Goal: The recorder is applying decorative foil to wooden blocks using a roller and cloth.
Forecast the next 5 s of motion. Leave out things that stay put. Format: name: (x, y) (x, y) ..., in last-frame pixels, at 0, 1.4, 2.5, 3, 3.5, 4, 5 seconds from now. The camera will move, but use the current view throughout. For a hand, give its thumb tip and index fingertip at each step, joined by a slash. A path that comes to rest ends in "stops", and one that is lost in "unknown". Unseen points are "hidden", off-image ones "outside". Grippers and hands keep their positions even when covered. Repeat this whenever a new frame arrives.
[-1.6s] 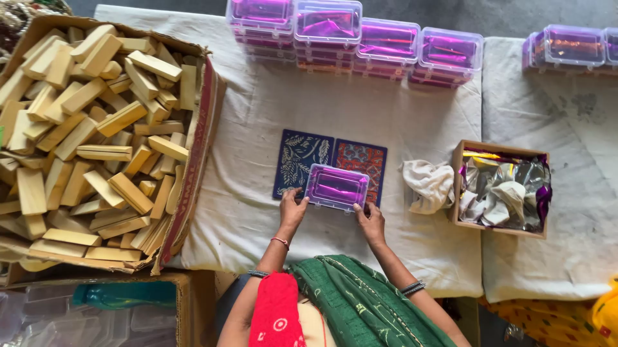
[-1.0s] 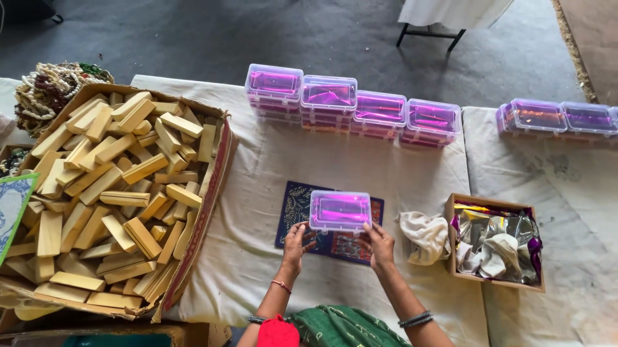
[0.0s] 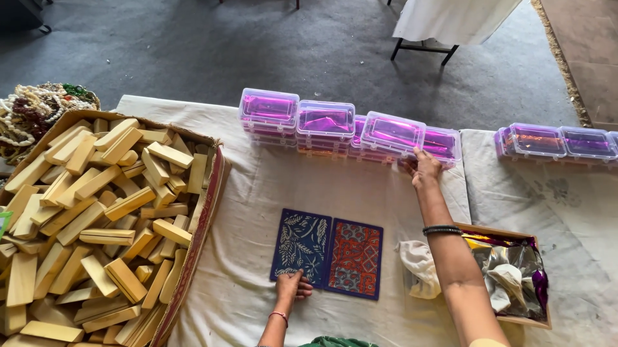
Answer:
clear plastic box with purple foil contents: (393, 134) (381, 142) stops
white wiping cloth: (418, 268) (418, 268) (411, 276) (415, 279) (407, 291) (407, 289) (403, 281)
left hand: (301, 268)/(306, 280) (303, 272)/(308, 286) (293, 307)/(294, 302) (299, 311)/(301, 305) (298, 304)/(303, 305) (269, 285)/(269, 276) (141, 282)/(116, 289)
right hand: (417, 147)/(416, 146) (323, 137)/(329, 117) (400, 282)/(405, 264) (406, 276)/(408, 265) (401, 288)/(414, 273) (407, 289)/(418, 274) (404, 280)/(408, 272)

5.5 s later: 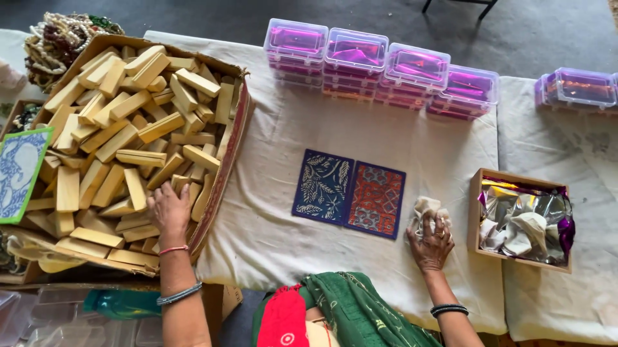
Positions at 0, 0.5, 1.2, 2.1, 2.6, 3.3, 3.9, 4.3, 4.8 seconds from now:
white wiping cloth: (428, 214) (427, 208) (355, 168) (349, 183) (382, 159) (357, 164) (352, 166) (350, 170) (349, 170)
grooved wooden block: (179, 185) (231, 175) (351, 197) (346, 187) (358, 185) (351, 200) (351, 196) (345, 202) (346, 202)
left hand: (186, 185)/(164, 183) (210, 165)/(235, 158) (343, 180)/(356, 181) (326, 172)/(354, 172) (352, 174)/(365, 179) (349, 183)/(358, 185) (347, 181)/(362, 190) (339, 175)/(353, 179) (347, 179)/(356, 180)
right hand: (407, 229)/(426, 211) (420, 206)/(430, 204) (359, 178)/(364, 171) (341, 203)/(344, 193) (388, 166)/(390, 162) (364, 170)/(368, 161) (355, 180)/(362, 167) (353, 179)/(357, 176) (352, 177)/(360, 162)

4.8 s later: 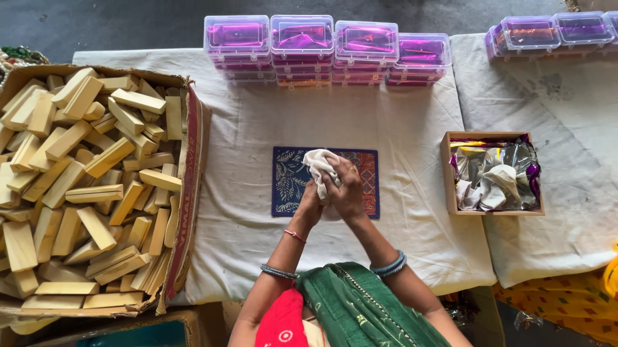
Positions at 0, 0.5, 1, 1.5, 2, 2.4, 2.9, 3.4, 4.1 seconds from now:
white wiping cloth: (321, 166) (325, 163) (325, 168) (327, 186) (327, 218) (335, 206) (322, 213) (331, 202) (327, 227)
grooved wooden block: (324, 198) (326, 198) (327, 197) (320, 192) (314, 187) (314, 186) (314, 185) (325, 180) (310, 194)
left hand: (322, 173)/(331, 172) (321, 170)/(330, 165) (319, 174)/(333, 173) (313, 180)/(326, 180) (303, 179)/(318, 181) (330, 184)/(339, 196) (303, 177)/(317, 178) (317, 181)/(323, 168) (297, 186)/(307, 181)
right hand: (325, 172)/(330, 155) (326, 171)/(331, 161) (331, 173)/(333, 161) (331, 184)/(337, 179) (331, 208)/(334, 208) (334, 176)/(337, 173) (317, 201)/(319, 199) (335, 199)/(338, 189) (328, 225)/(325, 210)

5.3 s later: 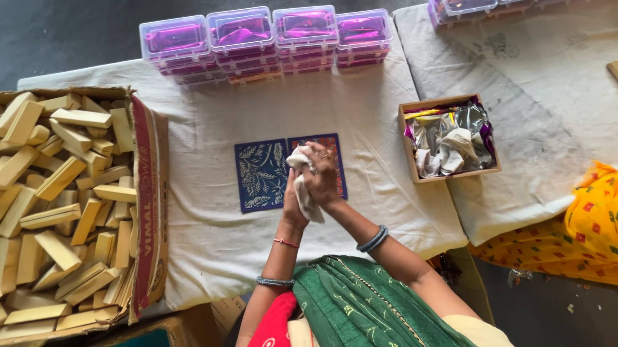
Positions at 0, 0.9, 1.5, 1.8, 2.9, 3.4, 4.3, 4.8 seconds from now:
white wiping cloth: (304, 178) (293, 189) (309, 174) (322, 175) (307, 189) (321, 201) (326, 169) (339, 161)
grooved wooden block: hidden (295, 167) hidden hidden (303, 179) (297, 188) (314, 198) (312, 186)
left hand: (290, 170)/(308, 160) (275, 170)/(292, 155) (307, 175)/(309, 159) (312, 177)/(311, 166) (295, 175)/(305, 170) (285, 179)/(295, 175) (315, 184)/(320, 173) (313, 177)/(319, 172)
right hand: (303, 167)/(300, 151) (295, 192)/(293, 173) (305, 161)/(305, 154) (323, 147)/(323, 146) (308, 193)/(315, 173) (327, 195)/(326, 185) (334, 150)/(333, 144) (350, 133)/(348, 130)

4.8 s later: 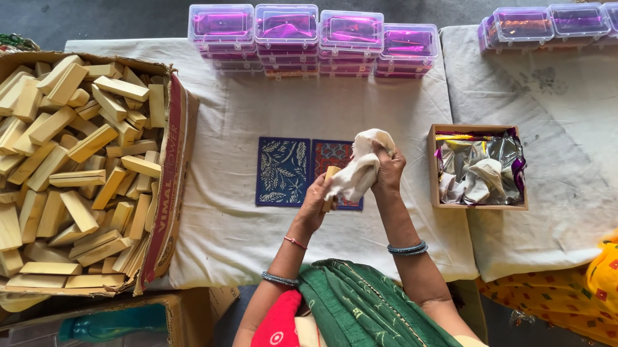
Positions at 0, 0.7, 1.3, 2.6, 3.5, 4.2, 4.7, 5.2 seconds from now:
white wiping cloth: (361, 166) (323, 184) (318, 189) (343, 202) (332, 204) (401, 193) (408, 202) (408, 202)
grooved wooden block: (329, 186) (320, 179) (312, 173) (328, 203) (320, 201) (326, 180) (318, 182) (318, 182)
left hand: (332, 178)/(339, 174) (312, 174)/(323, 158) (299, 174)/(312, 159) (316, 184)/(325, 177) (317, 186)/(322, 182) (318, 188)/(326, 168) (316, 203)/(299, 179) (316, 206)/(301, 183)
right hand: (377, 140)/(375, 137) (318, 203)/(320, 187) (316, 208)/(316, 191) (349, 190)/(347, 185) (329, 192)/(327, 187) (388, 212)/(409, 186) (449, 175)/(457, 166) (441, 158)/(442, 160)

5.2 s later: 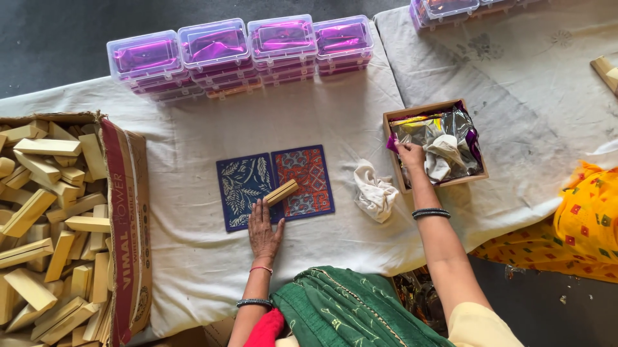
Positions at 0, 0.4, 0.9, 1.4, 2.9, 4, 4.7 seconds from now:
purple and silver foil sheet: (397, 145) (401, 142) (404, 148) (398, 148) (423, 134) (369, 139) (298, 224)
left hand: (284, 218)/(263, 198) (284, 219)/(262, 199) (284, 219)/(263, 200) (284, 219)/(264, 200) (283, 218)/(262, 199) (284, 219)/(261, 199) (267, 226)/(293, 212)
right hand: (397, 142)/(399, 144) (409, 143)/(413, 143) (403, 153)/(406, 150) (405, 153)/(409, 147) (446, 129)/(444, 133) (385, 120)/(383, 124) (325, 186)/(325, 188)

